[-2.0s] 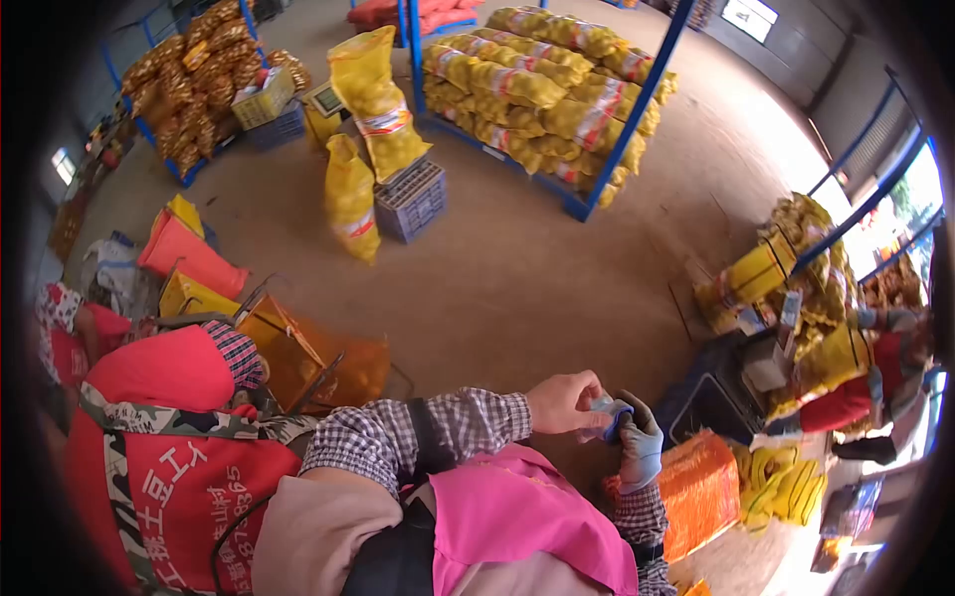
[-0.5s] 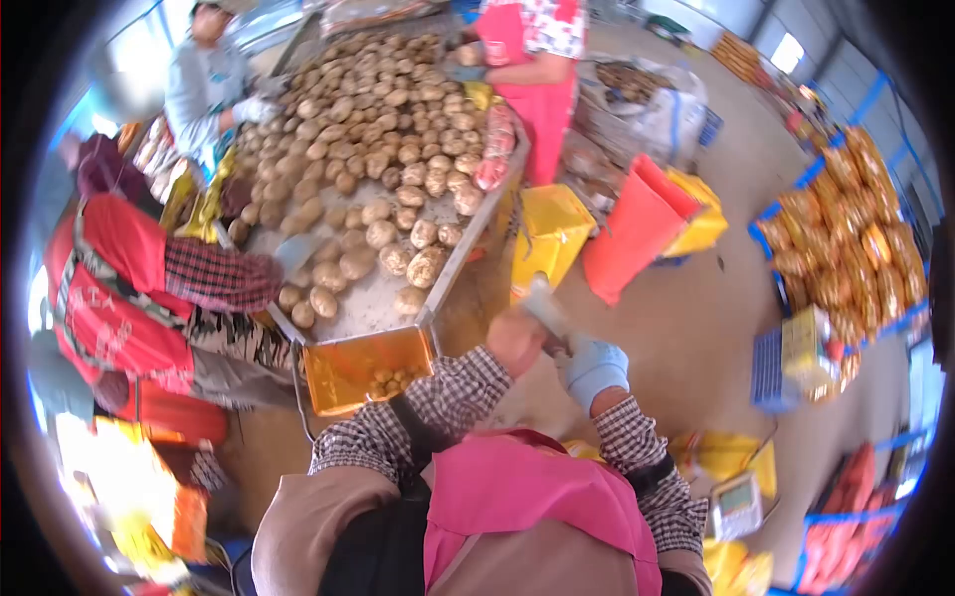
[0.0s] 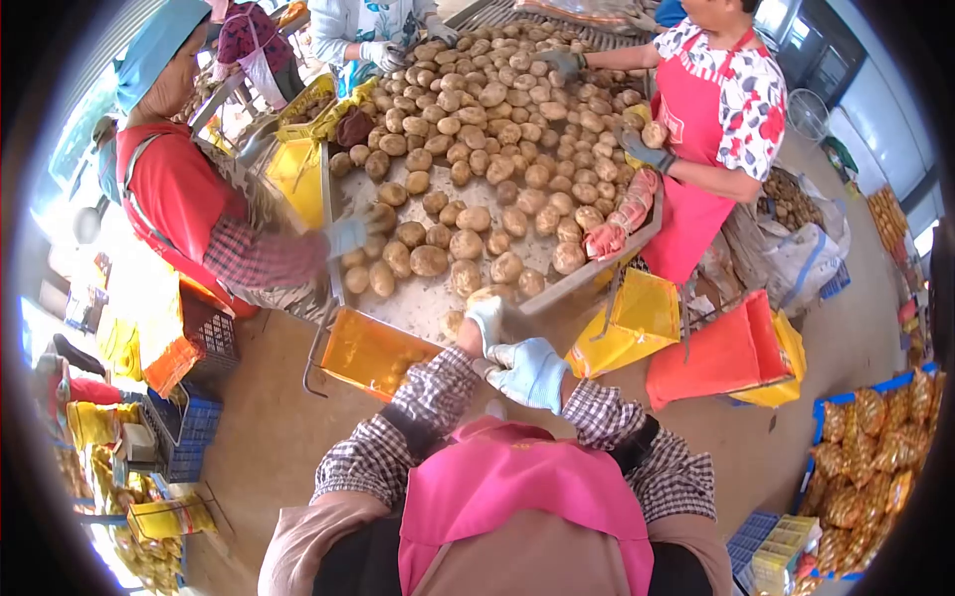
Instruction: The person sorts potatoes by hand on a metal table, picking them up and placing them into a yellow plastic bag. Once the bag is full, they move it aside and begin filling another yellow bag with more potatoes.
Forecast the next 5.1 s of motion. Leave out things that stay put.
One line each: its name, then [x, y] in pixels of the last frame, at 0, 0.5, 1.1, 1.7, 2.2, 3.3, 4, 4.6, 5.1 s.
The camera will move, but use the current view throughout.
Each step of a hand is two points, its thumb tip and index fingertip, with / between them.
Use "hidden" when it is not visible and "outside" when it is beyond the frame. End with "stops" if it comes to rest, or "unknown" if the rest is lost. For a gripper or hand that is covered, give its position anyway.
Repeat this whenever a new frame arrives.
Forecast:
left hand: [506, 320]/[513, 309] [407, 183]/[441, 168] [405, 147]/[448, 142] [404, 231]/[464, 213] [415, 370]/[404, 373] [532, 275]/[526, 272] [555, 184]/[557, 196] [488, 250]/[470, 247] [468, 264]/[454, 228]
right hand: [482, 372]/[489, 363] [441, 286]/[440, 287] [449, 252]/[443, 268] [422, 323]/[412, 314] [420, 312]/[399, 285] [536, 149]/[526, 150] [501, 150]/[499, 141] [523, 180]/[524, 161] [469, 137]/[467, 119]

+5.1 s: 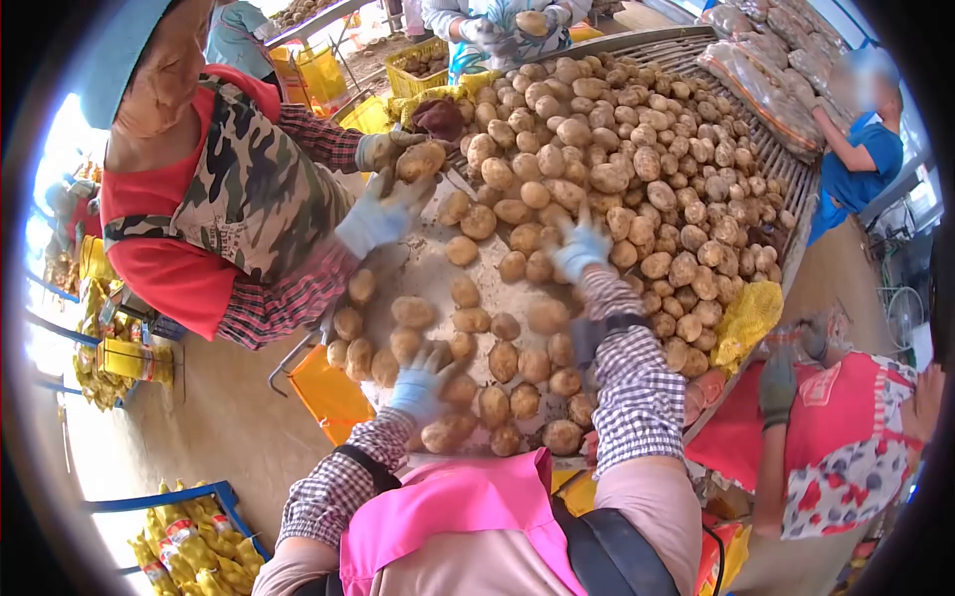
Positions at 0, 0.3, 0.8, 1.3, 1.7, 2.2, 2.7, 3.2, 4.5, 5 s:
left hand: [453, 407]/[461, 358] [423, 390]/[415, 348] [414, 382]/[401, 354] [448, 389]/[452, 380] [383, 394]/[388, 389] [404, 405]/[407, 396] [450, 402]/[453, 391] [458, 388]/[465, 355] [781, 582]/[808, 553] [536, 492]/[542, 463]
right hand: [546, 243]/[560, 210] [485, 284]/[477, 264] [530, 248]/[534, 219] [514, 345]/[512, 321] [501, 320]/[496, 297] [437, 330]/[442, 321] [556, 289]/[577, 272] [550, 310]/[570, 285] [801, 592]/[814, 566] unknown

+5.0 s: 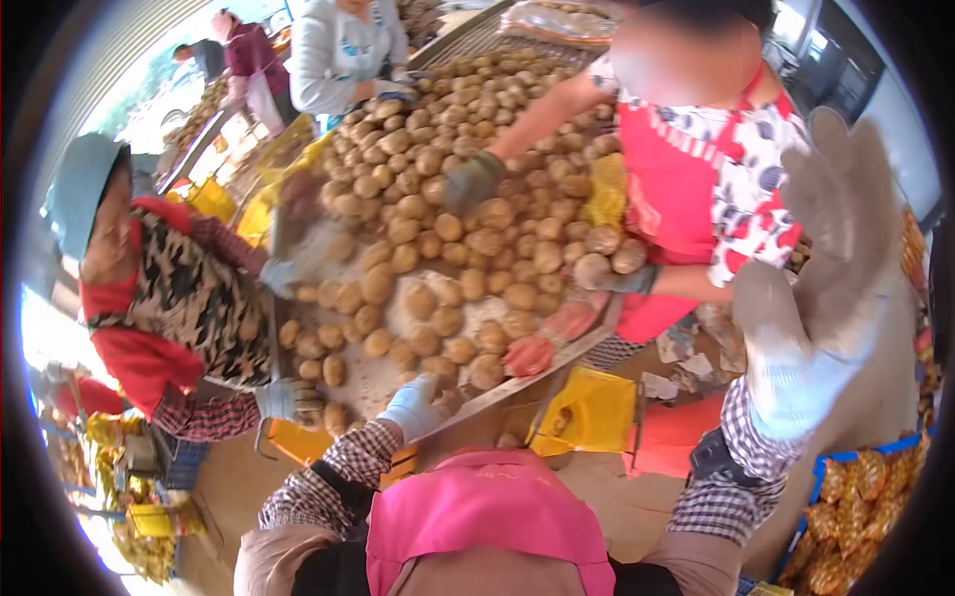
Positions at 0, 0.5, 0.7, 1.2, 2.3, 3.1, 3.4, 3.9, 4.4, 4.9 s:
oval brown potato: hidden hidden hidden hidden hidden hidden hidden [343, 339] [320, 357] [327, 399]
left hand: [457, 410]/[454, 385] [379, 431]/[371, 409] [376, 417]/[371, 399] [373, 397]/[364, 379] [394, 361]/[373, 325] [360, 344]/[340, 325] [356, 332]/[341, 318] [328, 325]/[348, 321] [308, 357]/[323, 345] [304, 386]/[332, 385]
right hand: [792, 249]/[854, 145] [503, 245]/outside [431, 172]/outside [446, 59]/outside [414, 261]/[435, 233] [356, 194]/[358, 187] [352, 262]/[364, 250] [416, 181]/[430, 159] [408, 282]/[416, 274] [377, 222]/[378, 218]

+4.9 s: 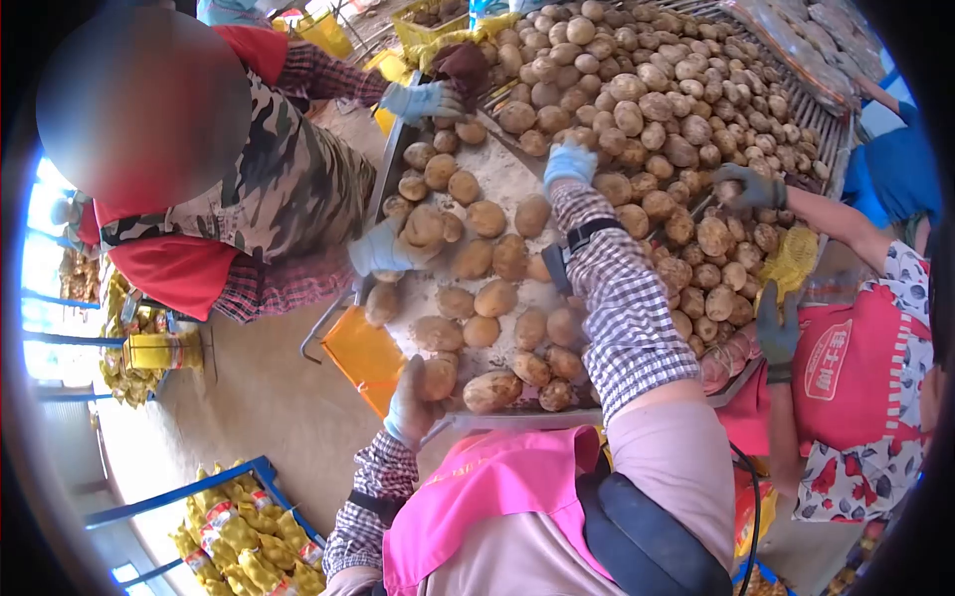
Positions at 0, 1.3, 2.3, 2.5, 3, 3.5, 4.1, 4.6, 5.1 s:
handful of large potatoes: hidden [584, 417] [673, 489] [690, 488] [681, 429] hidden hidden hidden hidden
left hand: [412, 354]/[445, 356] [555, 398]/[581, 413] [690, 462]/[684, 464] [708, 461]/[701, 471] [663, 444]/[679, 422] [603, 479]/[622, 452] [465, 395]/[444, 356] [396, 375]/[394, 373] [384, 367]/[381, 374]
right hand: [555, 156]/[555, 149] [657, 403]/[646, 378] [702, 494]/[703, 470] [714, 495]/[716, 473] [716, 415]/[721, 391] [668, 452]/[675, 436] [528, 382]/[540, 349] [513, 309]/[534, 270] [513, 238]/[526, 222]

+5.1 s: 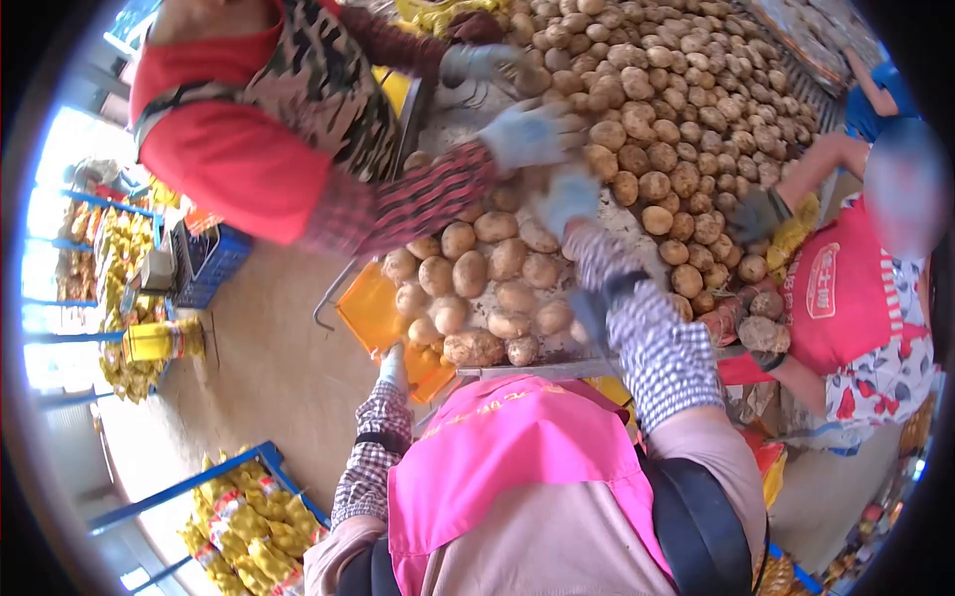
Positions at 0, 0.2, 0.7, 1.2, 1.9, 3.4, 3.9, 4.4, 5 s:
left hand: [398, 336]/[393, 345] [404, 320]/[411, 325] [414, 306]/[411, 307] [390, 339]/[388, 338] [403, 344]/[401, 341] [588, 322]/[591, 312] [522, 277]/[524, 275] [504, 327]/[496, 291] [455, 304]/[419, 284]
right hand: [526, 198]/[538, 183] [487, 218]/[498, 180] [487, 338]/[462, 309] [476, 213]/[472, 204] [488, 183]/[481, 180] [731, 320]/[718, 315] [826, 480]/[819, 474] [655, 323]/[665, 280] [543, 321]/[527, 295]

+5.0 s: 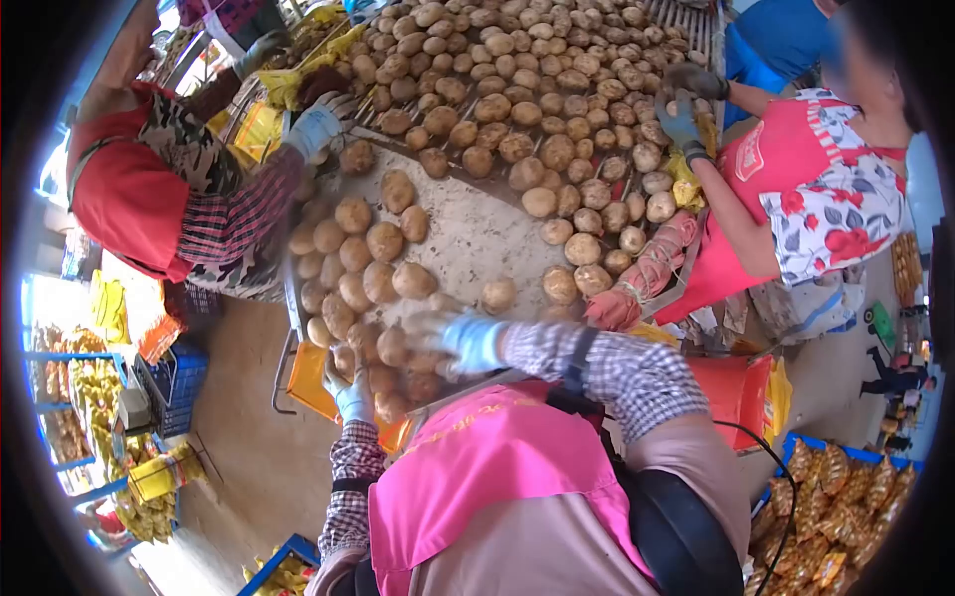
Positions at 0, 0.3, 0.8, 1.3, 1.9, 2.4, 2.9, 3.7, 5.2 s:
handful of potatoes: hidden hidden hidden hidden hidden hidden [554, 224] [639, 478] hidden
left hand: [367, 361]/[330, 352] [421, 327]/[394, 291] [449, 246]/[441, 211] [455, 135]/[420, 125] [462, 169]/[449, 141] [477, 137]/[463, 115] [496, 180]/[542, 203] [655, 455]/[657, 468] [388, 371]/[373, 353]
right hand: [447, 346]/[422, 326] [542, 251]/[537, 241] [537, 182]/[540, 173] [534, 126]/[544, 112] [574, 160]/[581, 144] [569, 178]/[561, 156] [591, 206]/[564, 181] [662, 465]/[639, 456] [423, 383]/[400, 350]

